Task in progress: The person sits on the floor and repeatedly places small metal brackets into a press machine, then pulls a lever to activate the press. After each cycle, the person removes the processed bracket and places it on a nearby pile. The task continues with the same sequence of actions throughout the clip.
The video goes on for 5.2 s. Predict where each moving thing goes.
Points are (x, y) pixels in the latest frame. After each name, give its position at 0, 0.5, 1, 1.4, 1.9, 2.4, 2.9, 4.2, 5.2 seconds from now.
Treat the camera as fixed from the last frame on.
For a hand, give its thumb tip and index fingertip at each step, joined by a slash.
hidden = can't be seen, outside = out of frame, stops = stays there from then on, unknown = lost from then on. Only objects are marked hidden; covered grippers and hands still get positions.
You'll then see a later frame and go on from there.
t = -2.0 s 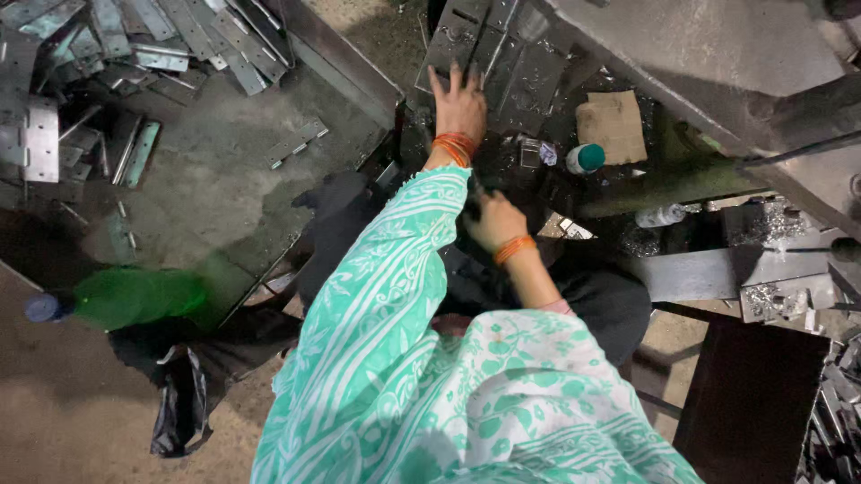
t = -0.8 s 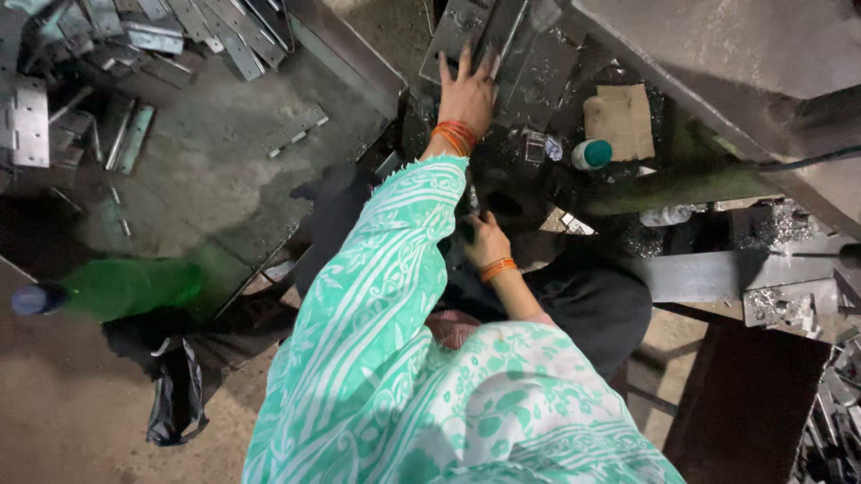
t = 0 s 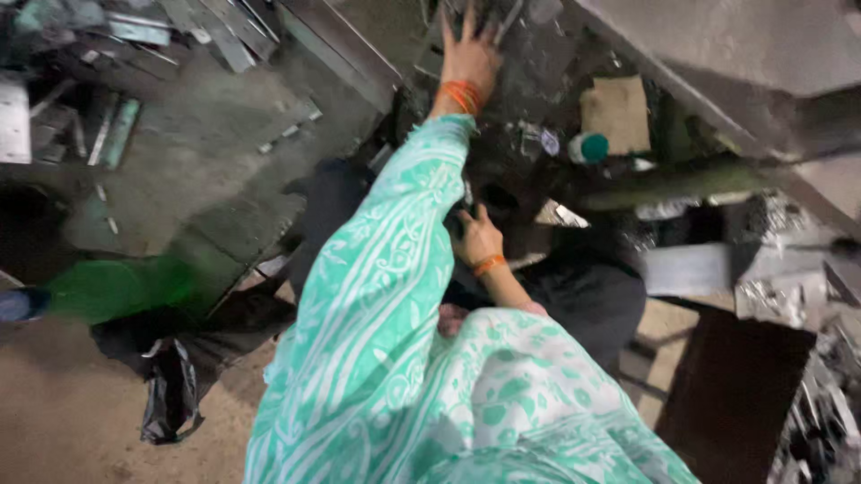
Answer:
press lever with black handle: (467, 204) (479, 183) (474, 183) (483, 191) (479, 184) (475, 176) (473, 198) (473, 206) (478, 198)
steel hinge bracket: (502, 21) (502, 9) (479, 65) (469, 110) (491, 88) (492, 57) (488, 52) (504, 24) (509, 5)
left hand: (501, 49)/(500, 25) (495, 63)/(496, 38) (468, 115)/(470, 96) (467, 125)/(461, 111) (470, 85)/(466, 38) (483, 109)/(483, 72) (481, 98)/(480, 69) (496, 73)/(499, 56) (496, 49)/(498, 18)
right hand: (446, 229)/(455, 211) (462, 207)/(471, 186) (466, 195)/(478, 175) (502, 159)/(515, 130) (513, 123)/(522, 89) (474, 203)/(485, 171) (461, 222)/(465, 200) (453, 228)/(461, 209) (464, 218)/(469, 196)

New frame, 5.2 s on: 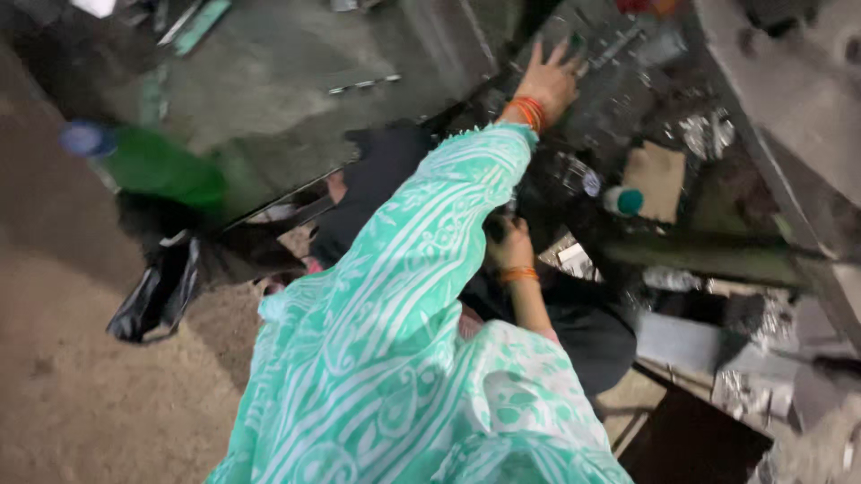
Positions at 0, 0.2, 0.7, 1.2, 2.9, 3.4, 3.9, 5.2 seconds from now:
press lever with black handle: (506, 215) (525, 205) (538, 201) (537, 202) (541, 221) (542, 225) (534, 230) (523, 204)
steel hinge bracket: (152, 94) (152, 94) (152, 94) hidden hidden hidden hidden (209, 121)
bunch of steel hinge brackets: hidden hidden hidden hidden hidden hidden outside (302, 69)
left hand: (578, 84)/(588, 58) (491, 50)/(497, 16) (308, 71)/(298, 60) unknown
right hand: (488, 229)/(498, 210) (509, 218)/(516, 203) (523, 217)/(528, 200) (524, 217)/(529, 200) (527, 238)/(535, 216) (533, 254)/(538, 230) (521, 246)/(532, 227) (512, 223)/(521, 201)

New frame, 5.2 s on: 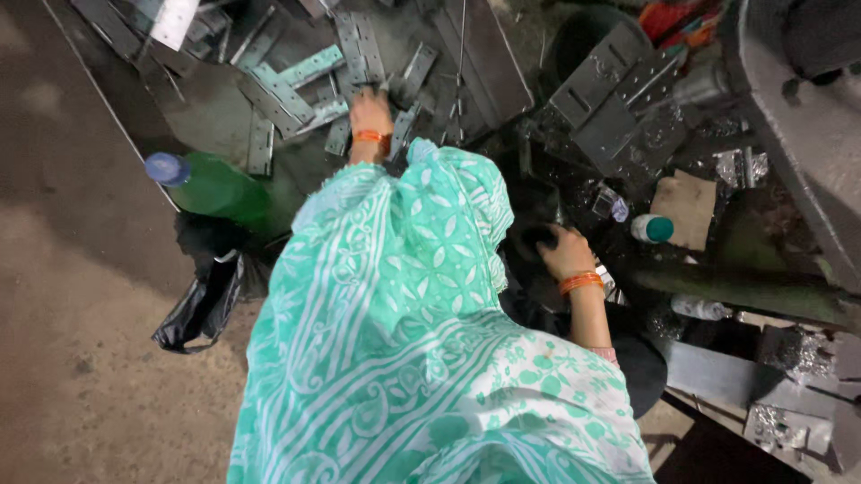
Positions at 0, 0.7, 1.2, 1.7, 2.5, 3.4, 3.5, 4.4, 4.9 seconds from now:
press lever with black handle: (550, 229) (545, 232) (548, 226) (537, 226) (528, 203) (550, 233) (553, 231) (537, 222) (536, 226)
steel hinge bracket: hidden hidden hidden hidden hidden hidden hidden (483, 62) (610, 103)
bunch of steel hinge brackets: (343, 97) (337, 103) (333, 101) (362, 76) (347, 87) (307, 84) (312, 81) (365, 76) (365, 76)
left hand: (386, 93)/(387, 80) (344, 129)/(325, 105) (384, 139)/(382, 129) (363, 129)/(365, 95) (350, 133)/(350, 104) (292, 99)/(261, 74) (296, 91)/(265, 65) (447, 88)/(453, 46) (559, 174)/(575, 135)
right hand: (540, 246)/(549, 225) (535, 248)/(545, 226) (536, 246)/(545, 224) (522, 250)/(531, 231) (507, 239)/(510, 220) (538, 247)/(549, 225) (539, 248)/(550, 227) (519, 245)/(527, 226) (518, 249)/(529, 228)

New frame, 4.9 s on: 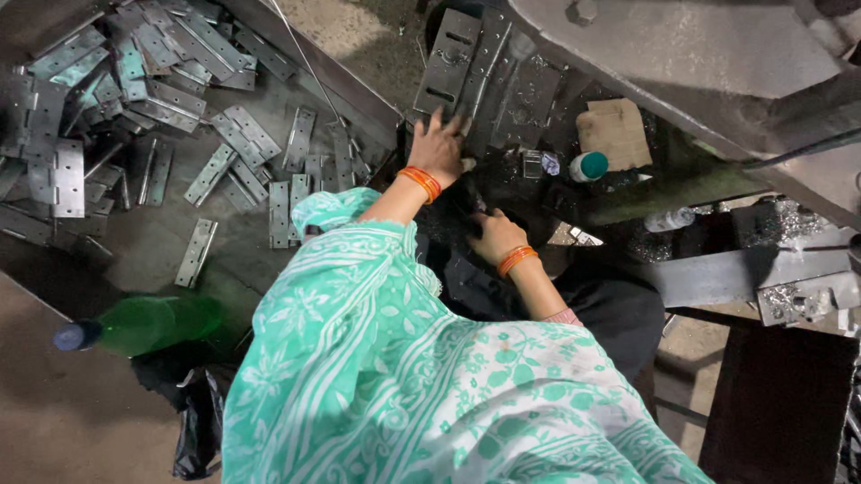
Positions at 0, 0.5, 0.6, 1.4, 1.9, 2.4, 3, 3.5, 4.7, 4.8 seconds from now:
press lever with black handle: (478, 212) (482, 226) (483, 226) (483, 228) (479, 233) (488, 216) (490, 215) (481, 231) (484, 227) (489, 219)
steel hinge bracket: (482, 78) (492, 65) (496, 62) (495, 68) (492, 74) (492, 72) (497, 66) (496, 67) (500, 48) (495, 57)
left hand: (473, 159)/(469, 120) (478, 146)/(479, 114) (482, 144)/(482, 111) (485, 135)/(485, 105) (481, 139)/(475, 116) (487, 118)/(482, 100) (497, 103)/(490, 96) (485, 109)/(488, 88) (496, 88)/(490, 71) (493, 98)/(493, 73)
right hand: (471, 241)/(474, 217) (473, 251)/(477, 229) (472, 254)/(476, 234) (474, 252)/(476, 234) (468, 256)/(471, 237) (482, 237)/(493, 213) (481, 232)/(487, 216) (469, 258)/(472, 236) (474, 253)/(478, 230) (479, 239)/(485, 222)

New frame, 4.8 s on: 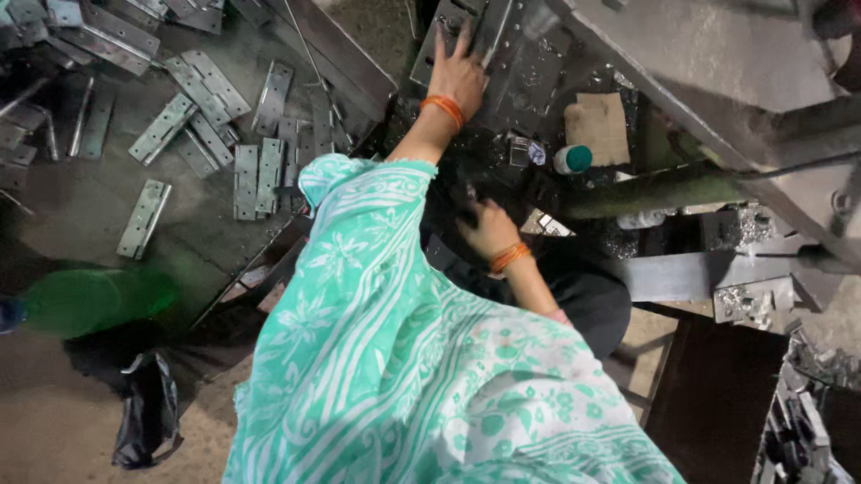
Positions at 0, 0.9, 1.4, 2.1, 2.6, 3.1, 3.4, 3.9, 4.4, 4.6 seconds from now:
press lever with black handle: (470, 203) (469, 197) (469, 197) (462, 216) (468, 209) (470, 204) (461, 220) (471, 213) (482, 203) (481, 188)
steel hinge bracket: (492, 32) (476, 85) (493, 88) (484, 67) (486, 52) (495, 40) (493, 45) (498, 34) hidden hidden
left hand: (486, 77)/(488, 49) (477, 101)/(467, 88) (459, 104)/(468, 63) (476, 118)/(470, 92) (483, 97)/(482, 70) (486, 81)/(488, 63) (480, 94)/(488, 62) (494, 70)/(496, 38) unknown
right hand: (458, 222)/(465, 206) (506, 161)/(528, 130) (487, 145)/(493, 115) (447, 245)/(454, 220) (454, 232)/(465, 208) (464, 227)/(473, 203) (447, 246)/(451, 225) (459, 235)/(467, 211) (463, 220)/(475, 201) (471, 204)/(478, 184)

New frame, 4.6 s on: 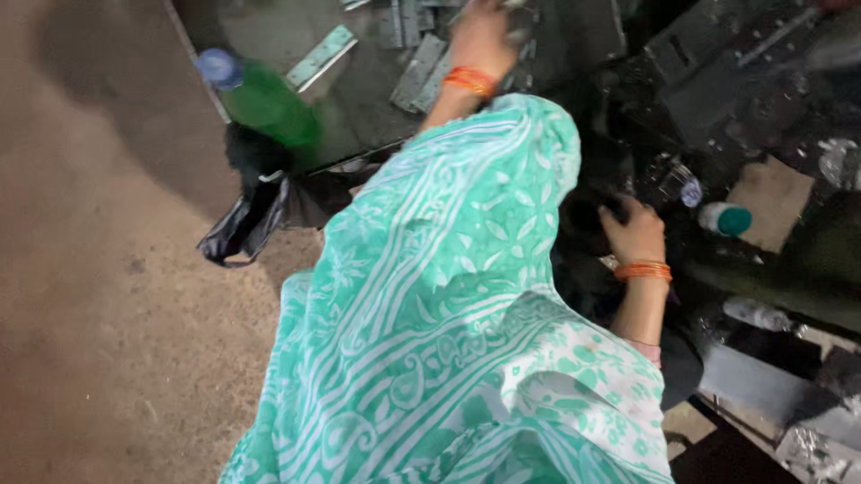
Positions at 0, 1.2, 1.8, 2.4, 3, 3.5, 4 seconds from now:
press lever with black handle: (618, 202) (599, 194) (591, 203) (572, 218) (572, 219) (592, 213) (601, 210)
steel hinge bracket: hidden outside (693, 84) (708, 81) (719, 67) (730, 66) (742, 61)
left hand: (521, 31)/(521, 2) (600, 17)/outside (659, 124)/(670, 111) (659, 135)/(680, 105) (687, 109)/(699, 78) (682, 103)/(700, 90) (701, 97)/(704, 90)
right hand: (602, 210)/(619, 196) (582, 211)/(599, 197) (573, 215)/(590, 201) (547, 235)/(560, 219) (545, 237)/(559, 222) (570, 229)/(591, 212) (585, 222)/(607, 208)

